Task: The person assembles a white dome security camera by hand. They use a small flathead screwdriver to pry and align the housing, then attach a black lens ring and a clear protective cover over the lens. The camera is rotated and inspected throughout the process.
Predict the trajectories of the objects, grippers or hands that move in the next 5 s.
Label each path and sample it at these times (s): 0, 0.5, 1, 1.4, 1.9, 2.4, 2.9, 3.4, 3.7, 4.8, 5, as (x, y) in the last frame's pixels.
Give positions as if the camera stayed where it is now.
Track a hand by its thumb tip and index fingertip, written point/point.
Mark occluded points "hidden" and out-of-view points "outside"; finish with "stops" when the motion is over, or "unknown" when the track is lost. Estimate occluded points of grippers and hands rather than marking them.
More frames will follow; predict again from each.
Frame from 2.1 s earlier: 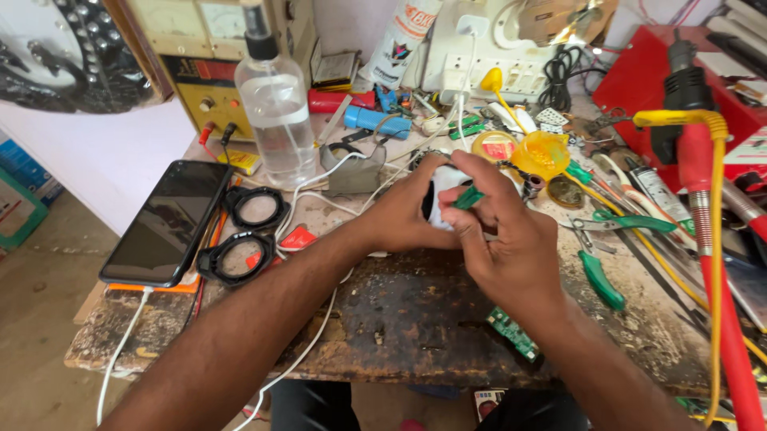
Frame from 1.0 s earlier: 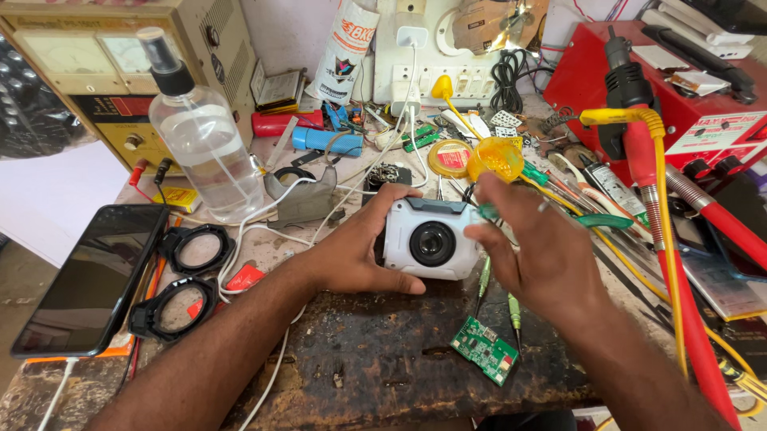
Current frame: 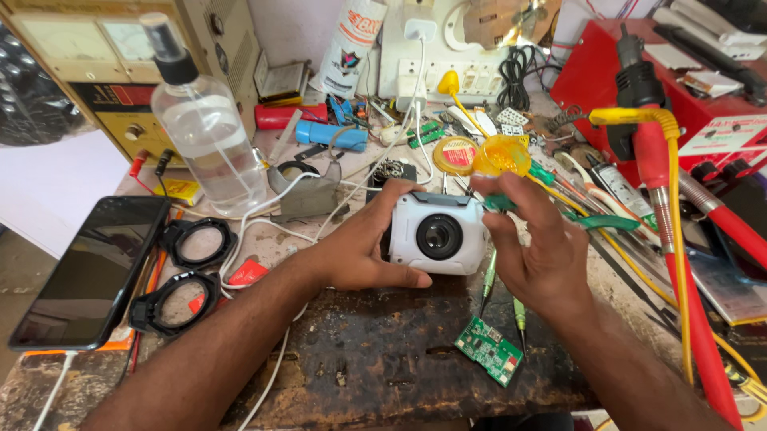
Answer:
white dome camera body: (437, 235) (440, 238) (436, 245) (427, 246) (415, 244) (431, 235) stops
green-handled flathead screwdriver: (497, 204) (501, 208) (481, 227) (438, 230) (419, 202) (399, 173) (399, 172) (404, 162) (410, 165) (412, 171) (421, 169)
left hand: (425, 286)/(421, 189) (426, 294)/(423, 192) (419, 303)/(425, 195) (418, 304)/(421, 199) (416, 297)/(419, 198) (416, 287)/(415, 194) (414, 288)/(415, 191) (417, 290)/(417, 196) (419, 290)/(417, 196) (418, 288)/(417, 198) (421, 288)/(415, 203)
right hand: (484, 208)/(507, 176) (489, 210)/(514, 178) (467, 237)/(510, 206) (426, 234)/(441, 194) (408, 238)/(385, 203) (401, 175)/(369, 112) (403, 180)/(376, 112) (393, 185)/(375, 113) (406, 185)/(381, 116) (405, 189)/(386, 128) (410, 177)/(399, 126)

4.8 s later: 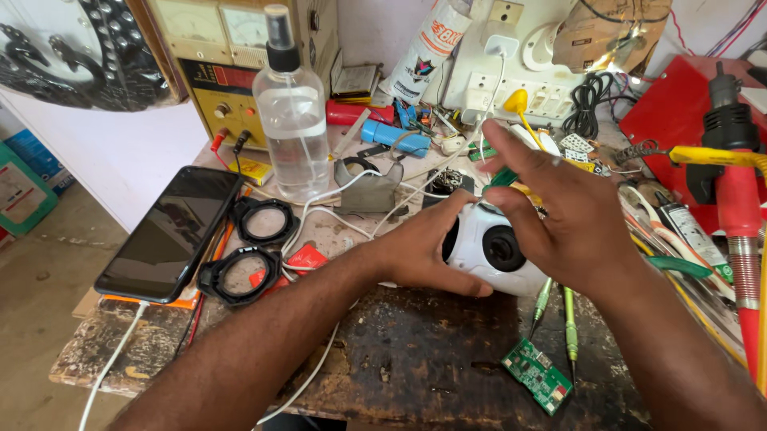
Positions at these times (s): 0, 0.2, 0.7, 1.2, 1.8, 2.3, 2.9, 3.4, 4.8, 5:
white dome camera body: (495, 249) (494, 249) (488, 254) (485, 250) (483, 228) (477, 188) (457, 173) (464, 189) (467, 234) (465, 238)
green-handled flathead screwdriver: (501, 180) (509, 179) (493, 189) (496, 199) (505, 181) (629, 116) hidden hidden hidden hidden
left hand: (477, 296)/(483, 208) (479, 296)/(479, 213) (472, 298)/(487, 193) (479, 294)/(486, 184) (498, 264)/(471, 186) (470, 236)/(450, 141) (455, 231)/(433, 129) (452, 240)/(439, 129) (440, 260)/(458, 157) (393, 164)/(398, 156)
right hand: (488, 196)/(486, 135) (494, 186)/(498, 135) (488, 204)/(489, 147) (480, 210)/(489, 172) (484, 188)/(514, 150) (596, 141)/(655, 75) (508, 208)/(512, 169) (486, 238)/(498, 131) (483, 289)/(466, 191) (488, 292)/(466, 193)

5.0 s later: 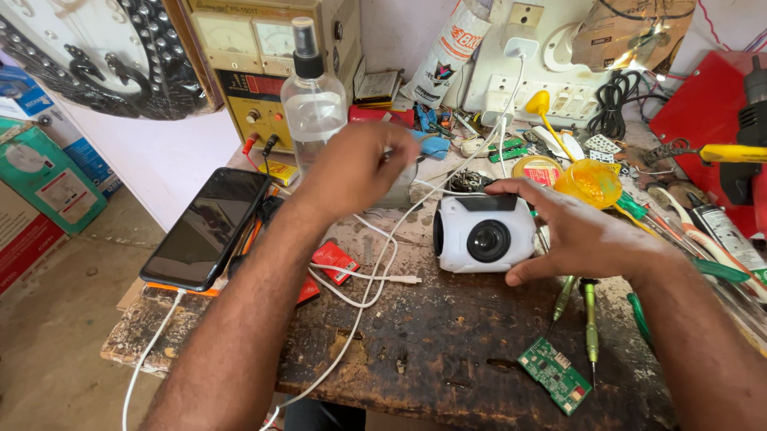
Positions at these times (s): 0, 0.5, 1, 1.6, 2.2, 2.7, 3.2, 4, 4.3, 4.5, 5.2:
curved translucent gray cover: (398, 187) (409, 187) (419, 161) (437, 156) (480, 133) (452, 168) (469, 185) (485, 191) (485, 191) (485, 191) hidden
white USB charging cable: (383, 257) (383, 257) (383, 257) (391, 240) (370, 239) (334, 229) stops
round silver disc with black rim: hidden hidden hidden hidden hidden (358, 180) hidden hidden (464, 132) (473, 129) (483, 165)
round silver disc with black rim: hidden hidden hidden hidden hidden (371, 187) hidden hidden (502, 133) (521, 163) (554, 166)
left hand: (413, 161)/(418, 154) (395, 174)/(401, 169) (386, 172)/(393, 158) (417, 139)/(441, 136) (403, 136)/(411, 141) (321, 128)/(331, 118) (393, 189)/(390, 166) (401, 174)/(409, 154) (493, 156)/(492, 121) (504, 137)/(503, 123) (487, 159)/(494, 128)
right hand: (506, 286)/(485, 189) (514, 248)/(515, 153) (524, 196)/(519, 160) (490, 179)/(496, 130) (539, 137)/(543, 121) (498, 162)/(499, 148) (509, 170)/(509, 166) (517, 175)/(515, 170) (531, 173)/(533, 137) (528, 170)/(533, 143) (562, 148)/(543, 143)

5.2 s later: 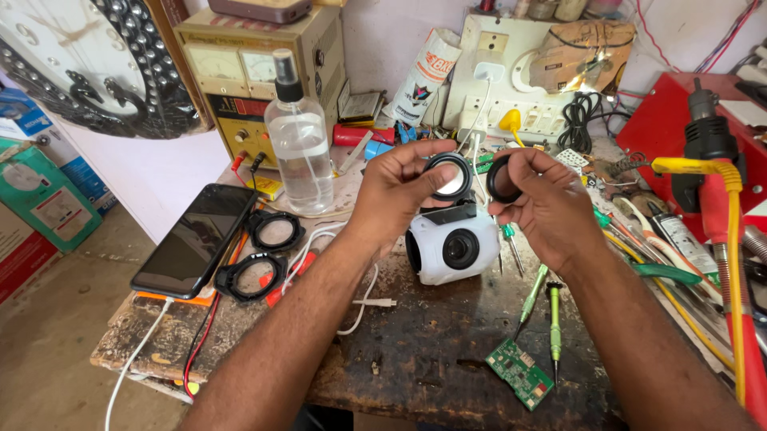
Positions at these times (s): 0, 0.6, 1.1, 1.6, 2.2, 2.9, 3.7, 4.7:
white dome camera body: (452, 244) (452, 244) (485, 211) (485, 214) (483, 221) (461, 223) (456, 235) (455, 234)
round silver disc with black rim: (447, 177) (495, 163) (538, 170) (501, 205) (508, 208) (466, 208) stops
round silver disc with black rim: (506, 177) (541, 188) (572, 197) (548, 186) (549, 201) (506, 190) (528, 198) (526, 218)
left hand: (450, 172)/(456, 144) (488, 201)/(470, 140) (498, 264)/(482, 157) (498, 270)/(477, 161) (498, 280)/(473, 172) (479, 280)/(445, 178) (471, 268)/(459, 191) (477, 260)/(447, 181)
right hand: (517, 161)/(502, 156) (511, 164)/(511, 167) (559, 164)/(551, 154) (512, 195)/(504, 182) (520, 187)/(513, 184) (471, 195)/(469, 188) (496, 210)/(487, 199) (509, 223)/(486, 212)

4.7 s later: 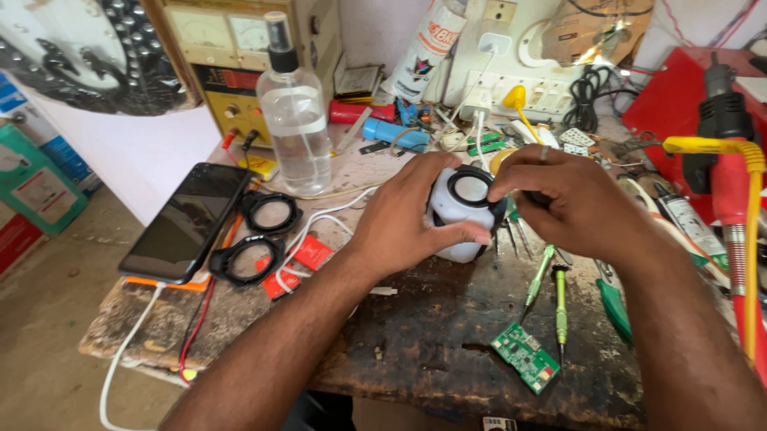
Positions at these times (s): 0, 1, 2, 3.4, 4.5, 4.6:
round silver disc with black rim: (536, 199) hidden (524, 242) stops
black octagonal lens ring: (271, 213) (394, 175) (489, 153) stops
black octagonal lens ring: (248, 260) (248, 260) (248, 260) (276, 228) hidden hidden
left hand: (485, 243)/(455, 160) (363, 228)/(377, 205) (437, 184)/(441, 146) (292, 235)/(284, 227) (447, 201)/(467, 171) (447, 197)/(440, 142)
right hand: (519, 204)/(495, 193) (543, 200)/(537, 179) (535, 148)/(528, 124) (506, 174)/(508, 163) (531, 192)/(527, 126) (527, 186)/(526, 136)

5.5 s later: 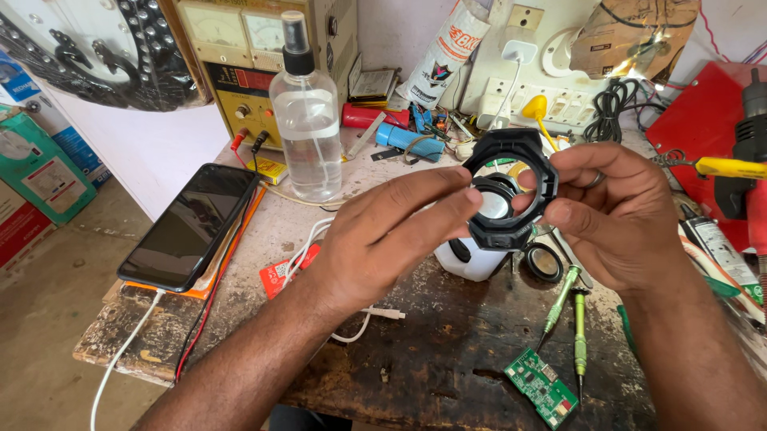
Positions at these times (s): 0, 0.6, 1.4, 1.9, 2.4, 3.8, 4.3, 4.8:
white dome camera body: (477, 245) (477, 245) (477, 245) (477, 245) (499, 237) (504, 237) (493, 227) (485, 198)
round silver disc with black rim: (491, 202) (491, 202) (491, 202) (491, 202) (505, 207) (515, 206) (496, 200) (527, 176)
black octagonal lens ring: (508, 189) (513, 171) (493, 187) (490, 205) (491, 206) (491, 208) (482, 205) (512, 177)
left hand: (461, 236)/(475, 199) (472, 221)/(474, 196) (457, 190)/(451, 190) (465, 219)/(457, 196) (524, 250)/(480, 182) (508, 239)/(494, 184) (506, 265)/(472, 165) (498, 281)/(479, 135)
right hand: (559, 213)/(559, 172) (530, 208)/(551, 142) (516, 208)/(506, 151) (517, 221)/(497, 178) (519, 220)/(500, 185) (551, 105)/(479, 88) (527, 129)/(500, 116) (515, 217)/(503, 152)

